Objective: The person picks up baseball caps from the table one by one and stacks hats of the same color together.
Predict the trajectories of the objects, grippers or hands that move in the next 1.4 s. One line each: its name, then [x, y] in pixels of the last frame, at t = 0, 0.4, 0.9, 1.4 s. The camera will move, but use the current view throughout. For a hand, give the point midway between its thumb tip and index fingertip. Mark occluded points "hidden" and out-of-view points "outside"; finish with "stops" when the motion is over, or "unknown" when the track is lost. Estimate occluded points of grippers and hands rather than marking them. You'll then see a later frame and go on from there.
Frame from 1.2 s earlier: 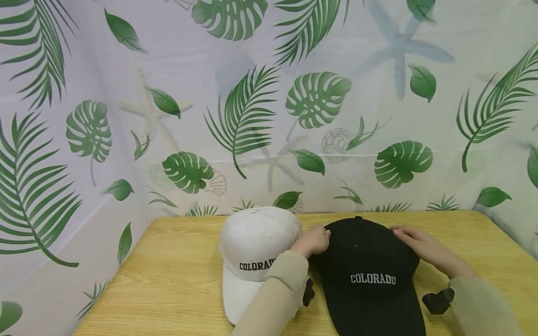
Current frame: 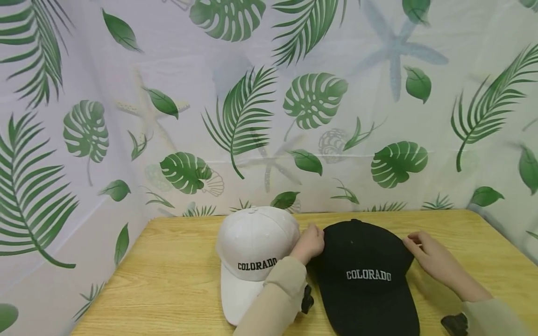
left hand: [325, 226] [326, 242] [342, 276] [340, 277]
right hand: [400, 233] [409, 262] [397, 268] [389, 273]

